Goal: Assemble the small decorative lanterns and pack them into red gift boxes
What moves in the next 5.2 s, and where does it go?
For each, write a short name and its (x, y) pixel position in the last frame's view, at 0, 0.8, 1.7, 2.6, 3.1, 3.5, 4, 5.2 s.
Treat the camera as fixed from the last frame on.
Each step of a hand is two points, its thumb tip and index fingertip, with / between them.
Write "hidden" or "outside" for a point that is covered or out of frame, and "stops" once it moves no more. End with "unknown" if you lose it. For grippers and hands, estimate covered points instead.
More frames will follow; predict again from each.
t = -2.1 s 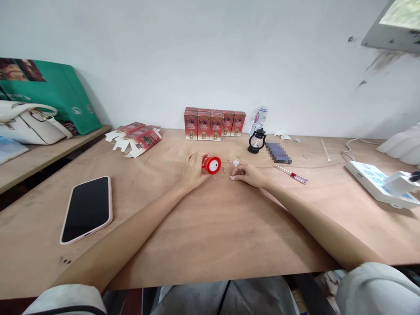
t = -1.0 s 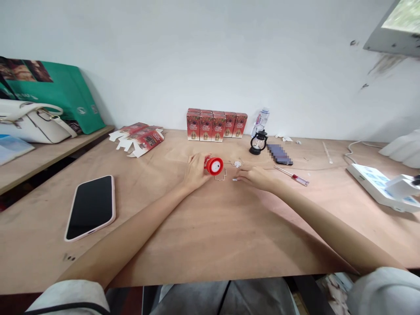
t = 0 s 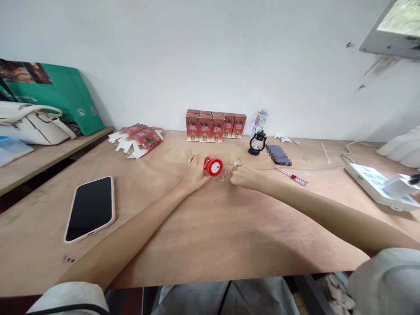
small clear plastic tab: hidden (232, 180) (232, 180) (230, 178) (231, 178) (230, 175) (226, 172) (225, 174)
right hand: (237, 177)/(236, 182) (234, 177)/(233, 179) (232, 182)/(233, 181) (230, 179)/(230, 179) (231, 179)/(231, 180) (230, 175)/(233, 175) (224, 169)/(223, 172) (226, 173)/(225, 173)

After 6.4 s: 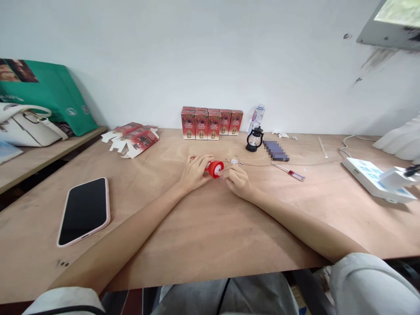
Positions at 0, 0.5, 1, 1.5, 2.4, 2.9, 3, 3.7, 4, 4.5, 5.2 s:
small red lantern: (213, 168) (214, 168) (214, 170) (215, 171) (213, 168) (223, 161) (232, 155) (235, 153) (233, 153) (231, 154) (228, 156)
thin wire lantern handle: (218, 176) (218, 176) (218, 176) (218, 176) (218, 176) (218, 176) (218, 176) hidden hidden hidden (202, 157)
left hand: (216, 174)/(214, 162) (217, 174)/(214, 162) (217, 175)/(215, 164) (218, 178)/(216, 164) (216, 175)/(219, 165) (214, 172)/(222, 158) (215, 173)/(221, 161) (217, 175)/(214, 178) (217, 176)/(214, 179) (213, 180)/(212, 181) (203, 148)/(204, 150)
right hand: (225, 174)/(223, 182) (225, 175)/(222, 177) (224, 176)/(222, 181) (225, 178)/(222, 184) (218, 182)/(220, 164) (226, 166)/(224, 159) (234, 157)/(233, 155) (239, 153)/(239, 158) (237, 155)/(240, 158) (236, 155)/(237, 157) (232, 158)/(234, 159)

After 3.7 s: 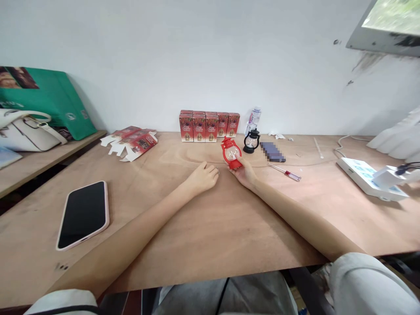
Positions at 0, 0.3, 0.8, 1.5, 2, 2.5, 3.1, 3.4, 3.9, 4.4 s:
small red lantern: (232, 155) (230, 155) (229, 156) (225, 158) (219, 165) (220, 165) (220, 165) (218, 168) stops
left hand: (215, 176)/(212, 180) (215, 177)/(212, 180) (211, 182)/(210, 183) (201, 151)/(201, 152) (200, 144)/(197, 151) (200, 148)/(198, 153) (199, 149)/(198, 153) (196, 151)/(195, 155) (193, 153)/(194, 159) (192, 154)/(194, 158)
right hand: (235, 155)/(236, 159) (234, 156)/(237, 160) (233, 157)/(234, 158) (229, 160)/(231, 161) (229, 160)/(228, 165) (228, 159)/(228, 164) (230, 157)/(226, 164) (227, 160)/(226, 167) (224, 164)/(227, 167) (224, 163)/(221, 167)

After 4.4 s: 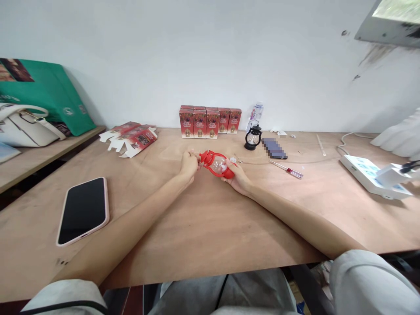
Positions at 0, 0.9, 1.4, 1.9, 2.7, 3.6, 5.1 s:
small red lantern: (217, 164) (219, 156) (224, 159) (227, 161) (222, 162) stops
red cardboard gift box: (139, 139) (139, 139) (140, 138) (141, 137) (170, 146) (194, 133) (191, 123)
left hand: (192, 151)/(194, 154) (221, 165)/(223, 169) unknown
right hand: (225, 159)/(222, 164) (222, 165)/(226, 159) (219, 169)/(226, 156) (223, 163)/(231, 150) (199, 162)/(212, 126) (199, 159)/(201, 124) (204, 137)/(209, 109)

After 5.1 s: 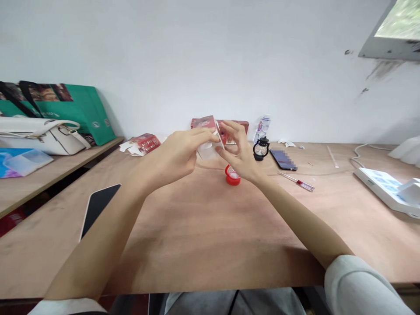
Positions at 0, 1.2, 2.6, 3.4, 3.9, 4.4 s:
red cardboard gift box: (207, 138) (211, 151) (212, 144) (216, 148) (218, 147) (220, 149)
left hand: (193, 151)/(222, 144) (217, 133)/(213, 133) (217, 152)/(218, 133) (224, 156)/(222, 137) (225, 159)/(220, 142) (229, 165)/(219, 149)
right hand: (217, 149)/(222, 124) (217, 143)/(216, 141) (221, 140)/(222, 135) (219, 145)/(226, 137) (220, 145)/(228, 131) (217, 149)/(227, 135)

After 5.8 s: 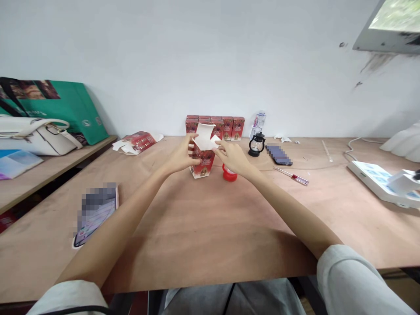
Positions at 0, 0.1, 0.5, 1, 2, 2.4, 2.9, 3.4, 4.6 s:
small red lantern: (230, 171) (230, 171) (231, 167) (218, 155) (230, 156) (224, 150) (225, 154) (224, 164) hidden
red cardboard gift box: (203, 157) (203, 158) (200, 157) (207, 168) (218, 175) stops
left hand: (203, 161)/(199, 138) (202, 162)/(199, 139) (204, 161)/(188, 142) (216, 173)/(202, 148) (225, 182)/(213, 155) (222, 178)/(209, 154) (224, 179)/(208, 151) (221, 179)/(216, 156) (219, 177)/(206, 147)
right hand: (213, 149)/(212, 143) (213, 148)/(213, 142) (231, 166)/(221, 153) (228, 144)/(226, 134) (223, 151)/(224, 150) (219, 161)/(213, 140) (221, 165)/(218, 147) (220, 155)/(224, 163) (220, 163)/(207, 156)

